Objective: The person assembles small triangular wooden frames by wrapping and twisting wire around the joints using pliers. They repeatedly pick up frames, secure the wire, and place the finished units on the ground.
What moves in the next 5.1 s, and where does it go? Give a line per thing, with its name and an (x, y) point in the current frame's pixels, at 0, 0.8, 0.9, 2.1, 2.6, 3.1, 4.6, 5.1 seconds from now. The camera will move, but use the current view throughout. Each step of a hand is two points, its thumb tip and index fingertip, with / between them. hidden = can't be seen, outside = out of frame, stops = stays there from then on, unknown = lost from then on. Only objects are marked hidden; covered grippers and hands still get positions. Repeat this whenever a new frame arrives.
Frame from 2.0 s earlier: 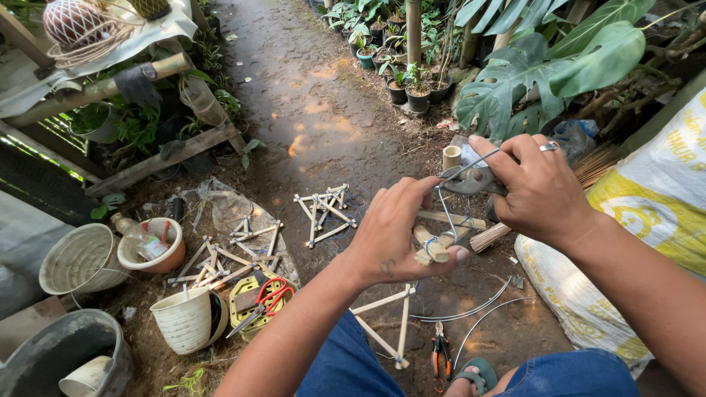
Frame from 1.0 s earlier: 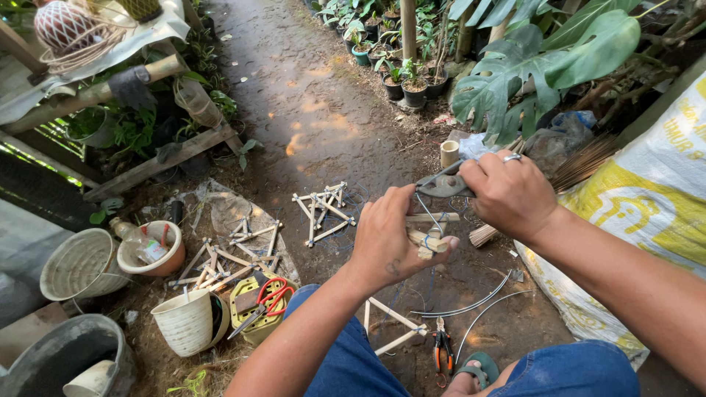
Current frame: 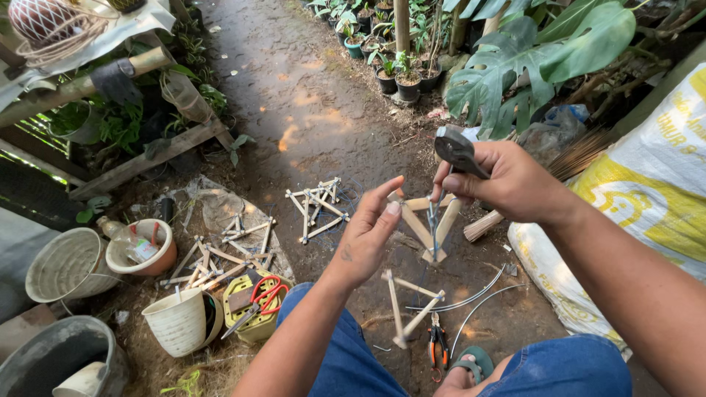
dark metal cutting pliers: (463, 157) (458, 167) (461, 163) (456, 214) (442, 224) (438, 228) (432, 207) (441, 208)
wooden triangle frame assembly with wire: (430, 224) (432, 231) (431, 230) (413, 241) (412, 241) (411, 241) (404, 235) (415, 236)
left hand: (401, 209)/(402, 180) (410, 223)/(420, 206) (416, 224)/(416, 200) (405, 231)/(401, 240) (405, 233)/(396, 245) (409, 238)/(400, 252) (401, 229)/(397, 241) (410, 232)/(405, 244)
right hand: (446, 183)/(438, 184) (451, 194)/(437, 188) (451, 191)/(437, 179) (453, 235)/(448, 238) (451, 244)/(420, 206) (452, 240)/(452, 238) (453, 217)/(451, 208) (455, 217)/(460, 211)

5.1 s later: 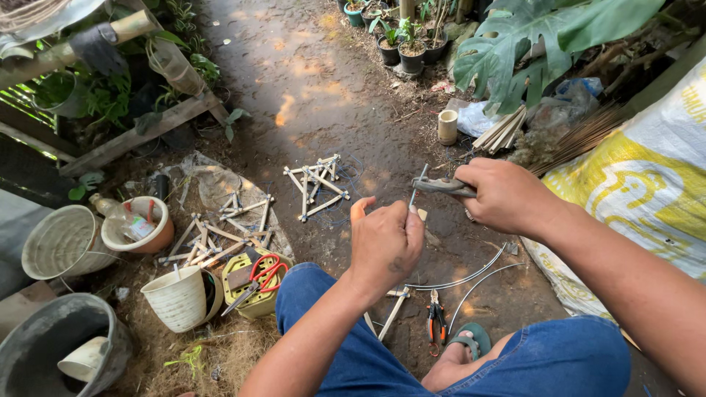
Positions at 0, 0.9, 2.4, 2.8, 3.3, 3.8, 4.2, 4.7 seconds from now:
dark metal cutting pliers: (446, 187) (449, 185) (429, 150) (462, 218) (450, 251) (466, 238) (469, 234) (474, 241)
wooden triangle frame assembly with wire: (419, 217) (420, 219) (398, 190) (389, 188) (414, 213) (427, 235) (424, 237) (425, 225)
left hand: (414, 213)/(408, 226) (411, 211)/(406, 226) (396, 179)/(390, 193) (383, 204)/(378, 207) (407, 229)/(400, 233) (420, 245)/(413, 240) (423, 242)/(416, 242) (422, 237)/(411, 242)
right hand: (461, 197)/(466, 190) (461, 198)/(463, 188) (458, 140)/(459, 144) (454, 238)/(427, 231) (455, 273)/(425, 265) (476, 259)/(443, 257) (480, 258)/(452, 255) (486, 263)/(456, 257)

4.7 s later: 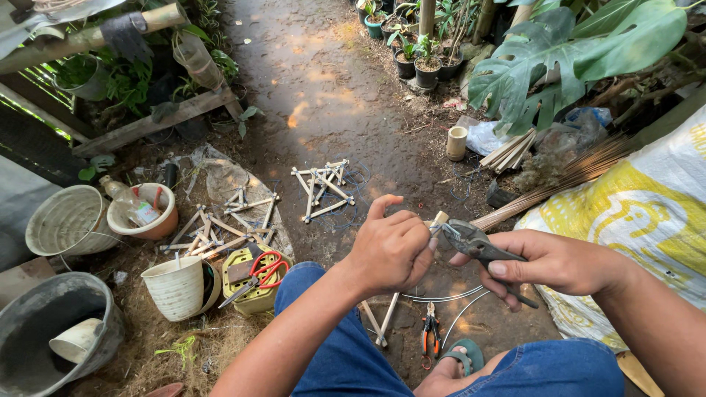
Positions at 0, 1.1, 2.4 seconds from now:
dark metal cutting pliers: (481, 248) (453, 234) (455, 222)
wooden triangle frame assembly with wire: (435, 228) (414, 223) (427, 221)
left hand: (431, 240)/(420, 245) (424, 227)/(411, 237) (444, 227)/(422, 239)
right hand: (492, 270)/(462, 264) (457, 253)/(457, 251) (469, 233)/(463, 218)

